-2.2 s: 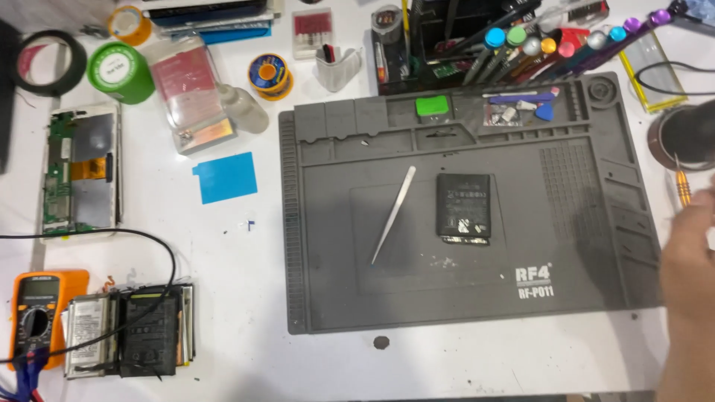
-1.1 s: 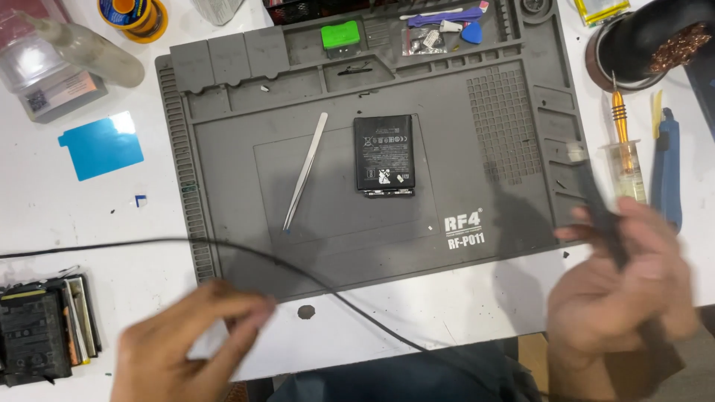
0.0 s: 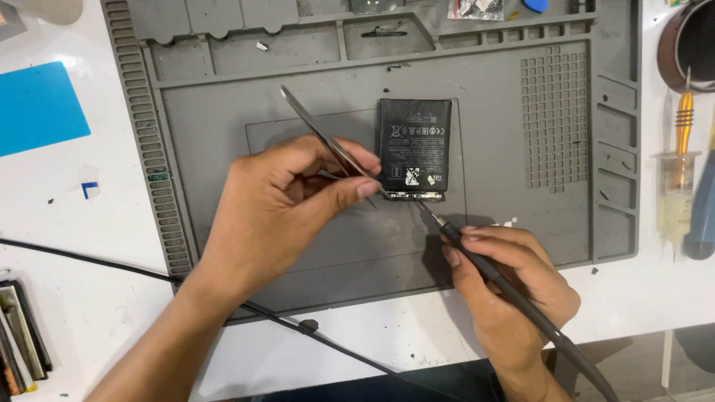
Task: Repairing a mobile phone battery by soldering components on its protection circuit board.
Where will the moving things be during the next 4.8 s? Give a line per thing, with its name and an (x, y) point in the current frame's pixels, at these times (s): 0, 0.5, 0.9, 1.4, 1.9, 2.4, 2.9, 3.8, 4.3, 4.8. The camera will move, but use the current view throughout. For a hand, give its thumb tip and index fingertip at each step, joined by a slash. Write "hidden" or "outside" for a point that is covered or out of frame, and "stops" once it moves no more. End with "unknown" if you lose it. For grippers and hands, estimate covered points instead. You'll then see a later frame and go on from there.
silver metal tweezers: (335, 145) (358, 170) (370, 185) (367, 195) (368, 202) (365, 203) (364, 209) (374, 224) (374, 224) (380, 226)
black corded soldering iron: (499, 279) (496, 282) (493, 284) (492, 285) (493, 287) (496, 287) (492, 288) stops
left hand: (373, 187)/(371, 175) (390, 186)/(391, 183) (405, 195)/(397, 198) (409, 198)/(397, 208) (414, 203)/(394, 199) (412, 208)/(395, 201) (411, 217)/(395, 206) (415, 227)/(402, 220) (416, 227)/(401, 217) (419, 228)/(407, 219)
right hand: (448, 248)/(465, 244) (445, 246)/(457, 242) (440, 248)/(453, 241) (440, 252)/(454, 243) (442, 252)/(453, 244) (443, 254)/(458, 245) (444, 257)/(453, 252) (442, 259)/(448, 255) stops

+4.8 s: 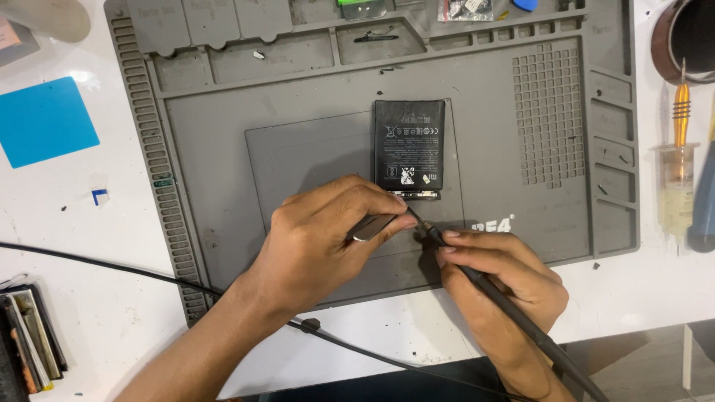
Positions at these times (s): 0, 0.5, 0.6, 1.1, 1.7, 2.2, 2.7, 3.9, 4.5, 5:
silver metal tweezers: (375, 223) (362, 218) (336, 200) (272, 137) (366, 210) (366, 218) (364, 217) (359, 199) stops
left hand: (413, 224)/(401, 216) (403, 219)/(392, 208) (382, 202)/(363, 192) (325, 152)/(310, 135) (411, 213)/(393, 201) (410, 218)/(395, 207) (409, 219)/(394, 204) (404, 213)/(388, 201) stops

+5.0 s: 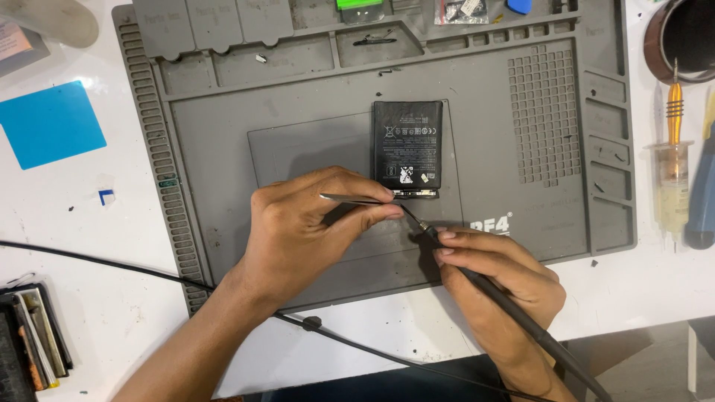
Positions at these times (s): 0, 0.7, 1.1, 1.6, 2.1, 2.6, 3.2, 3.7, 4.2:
silver metal tweezers: (359, 200) (254, 132) (257, 118) (253, 109) (255, 110) (252, 107) (268, 119) (281, 130) (312, 152)
black corded soldering iron: (488, 287) (488, 286) (489, 286) (489, 286) (489, 287) (488, 284) (451, 268) (458, 262) (473, 269)
left hand: (399, 210)/(389, 201) (316, 134)/(298, 133) (312, 132)/(292, 129) (304, 129)/(290, 131) (311, 126)/(297, 112) (299, 123)/(288, 111) (317, 145)/(305, 127) (326, 158)/(313, 138) (357, 183)/(329, 201)
right hand: (436, 253)/(439, 255) (436, 254)/(440, 252) (437, 255)/(442, 254) (436, 254)/(443, 253) (436, 256)/(445, 255) (436, 255)/(446, 251) (399, 238)/(400, 232) (408, 228)/(419, 210) (423, 232)/(434, 233)

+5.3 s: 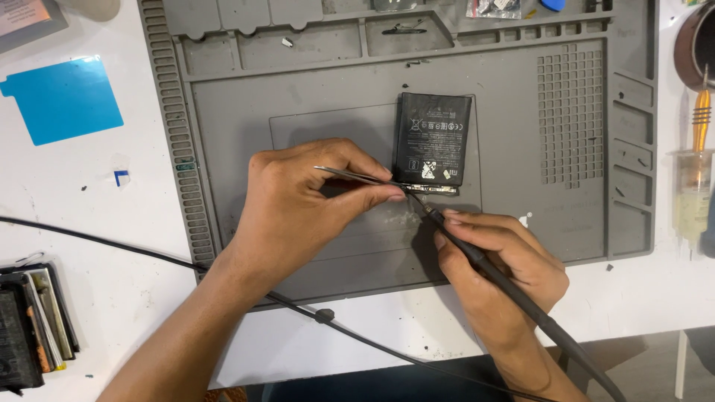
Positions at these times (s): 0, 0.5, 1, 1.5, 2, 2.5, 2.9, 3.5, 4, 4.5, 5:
silver metal tweezers: (360, 176) (359, 183) (356, 183) (347, 181) (309, 149) (305, 142) (301, 134) (305, 137) (310, 139) stops
black corded soldering iron: (492, 270) (489, 272) (488, 276) (490, 274) (487, 272) (480, 268) (414, 265) (422, 264) stops
left hand: (405, 193)/(384, 180) (405, 196)/(384, 189) (402, 201)/(383, 185) (397, 194)/(376, 184) (363, 171)/(344, 155) (348, 163)/(332, 161) (344, 158)/(321, 172) (345, 161)/(330, 161) (351, 165)/(340, 157) stops
right hand: (441, 228)/(448, 223) (437, 228)/(445, 222) (431, 232)/(442, 221) (438, 233)/(446, 225) (436, 234)/(444, 226) (422, 232)/(435, 223) (386, 250)/(377, 221) (392, 240)/(383, 215) (398, 236)/(380, 219) stops

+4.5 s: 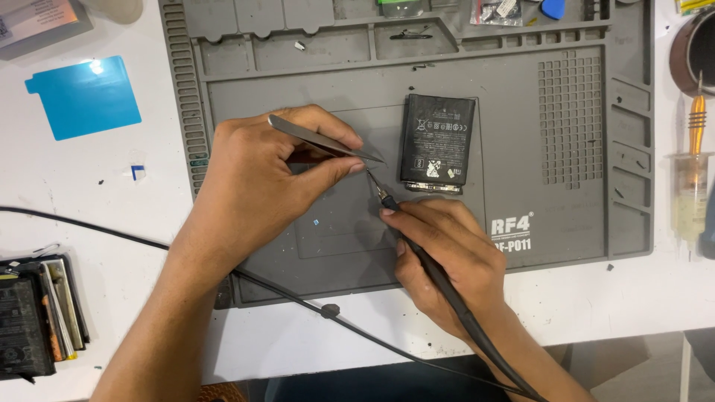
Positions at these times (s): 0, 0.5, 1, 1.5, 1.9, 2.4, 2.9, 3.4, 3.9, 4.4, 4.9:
black corded soldering iron: (428, 262) (428, 263) (431, 264) (431, 264) (433, 263) (437, 265) (440, 265) (442, 264) (445, 264) (463, 246) (467, 247)
right hand: (404, 233)/(387, 218) (406, 234)/(388, 218) (409, 234)/(389, 218) (408, 232)/(391, 220) (411, 234)/(392, 217) (414, 236)/(396, 218) (416, 236)/(396, 218) (414, 238)/(397, 218) (411, 237)/(399, 216) (430, 228)/(417, 200) (435, 226)/(420, 200)

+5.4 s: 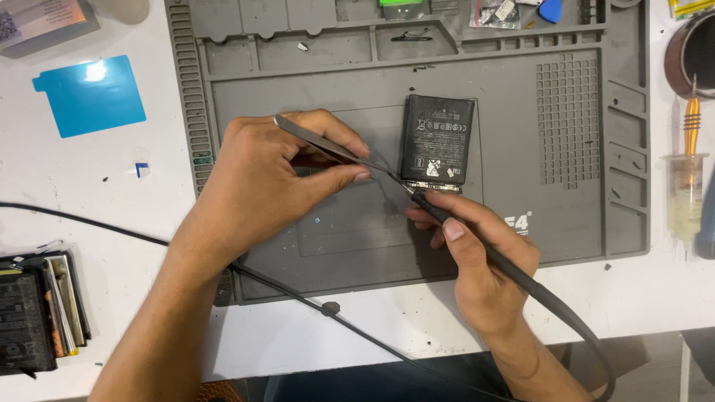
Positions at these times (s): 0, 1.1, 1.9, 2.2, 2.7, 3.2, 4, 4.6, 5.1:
silver metal tweezers: (333, 146) (328, 137) (363, 172) (367, 177) stops
black corded soldering iron: (475, 245) (484, 256) (525, 261) (484, 269) (480, 267) (479, 269) (482, 269) (520, 279) (498, 269)
left hand: (368, 172)/(360, 167) (364, 164)/(356, 155) (401, 192)/(373, 210) (401, 199)/(378, 206) (398, 199)/(383, 206) (399, 200)/(383, 207) (397, 199)/(381, 208) (396, 202)/(378, 208) (399, 196)/(374, 208)
right hand: (450, 217)/(432, 197) (451, 229)/(439, 215) (487, 238)/(495, 217) (447, 238)/(452, 224) (442, 232)/(450, 218) (443, 232)/(448, 220) (444, 235)/(451, 221) (485, 242)/(495, 233) (452, 231)/(467, 220)

